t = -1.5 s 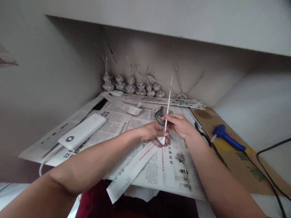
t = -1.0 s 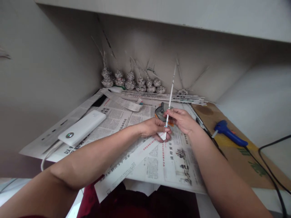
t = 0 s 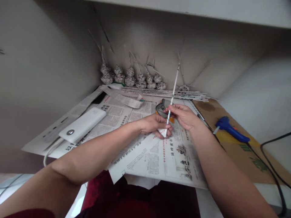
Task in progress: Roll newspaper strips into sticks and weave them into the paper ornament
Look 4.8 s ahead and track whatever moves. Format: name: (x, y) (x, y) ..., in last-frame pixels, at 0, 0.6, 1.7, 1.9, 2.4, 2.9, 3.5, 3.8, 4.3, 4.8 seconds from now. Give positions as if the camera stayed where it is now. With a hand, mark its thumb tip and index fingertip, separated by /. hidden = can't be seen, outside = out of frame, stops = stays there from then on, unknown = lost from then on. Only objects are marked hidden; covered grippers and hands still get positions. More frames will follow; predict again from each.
rolled newspaper stick: (171, 102) (174, 97) (175, 90) (175, 88) (176, 88) (182, 88) (183, 89) (181, 89) (184, 87) (191, 87)
left hand: (174, 127)/(173, 130) (174, 127)/(173, 130) (174, 127)/(172, 130) (174, 128)/(172, 130) (173, 128)/(171, 130) (173, 130)/(172, 131) (172, 131)/(171, 130) (172, 131)/(172, 131) (171, 132)/(171, 130) (161, 128)/(164, 122)
right hand: (170, 106)/(168, 109) (170, 106)/(169, 109) (170, 105)/(167, 109) (169, 107)/(168, 110) (171, 106)/(167, 108) (172, 104)/(172, 108) (174, 106)/(169, 108) (173, 106)/(170, 108) (173, 105)/(173, 107) (173, 102)/(174, 106)

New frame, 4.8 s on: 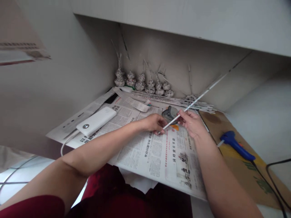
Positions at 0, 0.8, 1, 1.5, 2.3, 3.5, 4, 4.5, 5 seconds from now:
rolled newspaper stick: (198, 99) (191, 111) (183, 112) (183, 115) (175, 123) (174, 161) (176, 163) (175, 156) (163, 158)
left hand: (166, 134)/(168, 128) (148, 112)/(147, 110) (146, 103)/(145, 103) (136, 92)/(137, 92) (133, 91)/(134, 92) (140, 93)/(140, 94) stops
right hand: (179, 111)/(180, 114) (176, 111)/(174, 110) (177, 110)/(175, 109) (159, 120)/(155, 120) (168, 120)/(168, 123) (185, 175)/(183, 187) (190, 192)/(188, 199) (189, 196)/(193, 191) (186, 197)/outside

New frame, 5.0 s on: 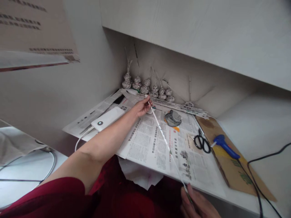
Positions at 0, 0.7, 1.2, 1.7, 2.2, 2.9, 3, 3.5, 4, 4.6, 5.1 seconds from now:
rolled newspaper stick: (170, 153) (176, 158) (179, 156) (176, 157) (176, 156) (177, 157) (177, 157) (175, 159) (171, 155) (169, 154) (170, 148)
left hand: (149, 96)/(149, 99) (148, 96)/(148, 99) (149, 98)/(149, 100) (148, 97)/(148, 99) (149, 98)/(150, 100) (149, 98)/(149, 100) (149, 98)/(149, 100) (151, 100)/(151, 101) (151, 101)/(152, 103) (152, 101)/(154, 103) (153, 101)/(155, 103)
right hand: (190, 183)/(186, 202) (190, 181)/(186, 195) (189, 178)/(186, 178) (188, 176)/(190, 191) (177, 160)/(177, 167) (178, 162)/(179, 166) (177, 163)/(176, 171) (180, 155)/(168, 157) (169, 149)/(165, 153) (168, 144)/(167, 152) (167, 142)/(167, 150)

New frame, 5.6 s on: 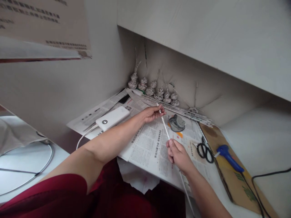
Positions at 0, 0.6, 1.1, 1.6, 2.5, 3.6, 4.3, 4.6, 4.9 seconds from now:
rolled newspaper stick: (174, 154) (176, 148) (172, 152) (174, 150) (172, 155) stops
left hand: (161, 106)/(162, 107) (161, 107)/(163, 109) (163, 109)/(164, 111) (164, 109)/(166, 111) (165, 111)/(167, 113) (165, 113)/(168, 114) (165, 113)/(168, 114) (166, 115)/(170, 114) (167, 116)/(169, 115)
right hand: (170, 139)/(169, 146) (168, 138)/(169, 141) (169, 134)/(166, 140) (169, 129)/(168, 137) (167, 130)/(165, 136) (168, 128)/(167, 134) (166, 128)/(164, 133) (168, 128)/(166, 134) (166, 126)/(164, 132)

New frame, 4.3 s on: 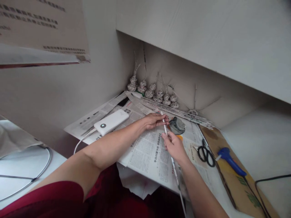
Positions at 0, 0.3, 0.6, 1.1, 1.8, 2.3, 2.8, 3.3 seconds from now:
left hand: (165, 116)/(167, 117) (166, 118)/(169, 117) (167, 119)/(169, 118) (167, 121)/(170, 119) (167, 122)/(169, 120) (167, 122)/(169, 119) (168, 124)/(170, 120) (169, 122)/(171, 122)
right hand: (165, 132)/(164, 137) (168, 132)/(166, 138) (166, 130)/(164, 136) (169, 131)/(166, 137) (170, 132)/(168, 138) (174, 127)/(171, 129) (168, 119)/(169, 122) (169, 118)/(171, 122)

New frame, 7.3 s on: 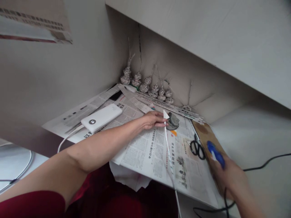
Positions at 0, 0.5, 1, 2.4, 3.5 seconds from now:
rolled newspaper stick: (170, 160) (170, 161) (170, 160) (174, 154) (177, 154)
right hand: (213, 157)/(215, 153) (217, 156)/(219, 150) (166, 137)/(168, 139) (170, 133)/(166, 141) (170, 135)/(167, 140)

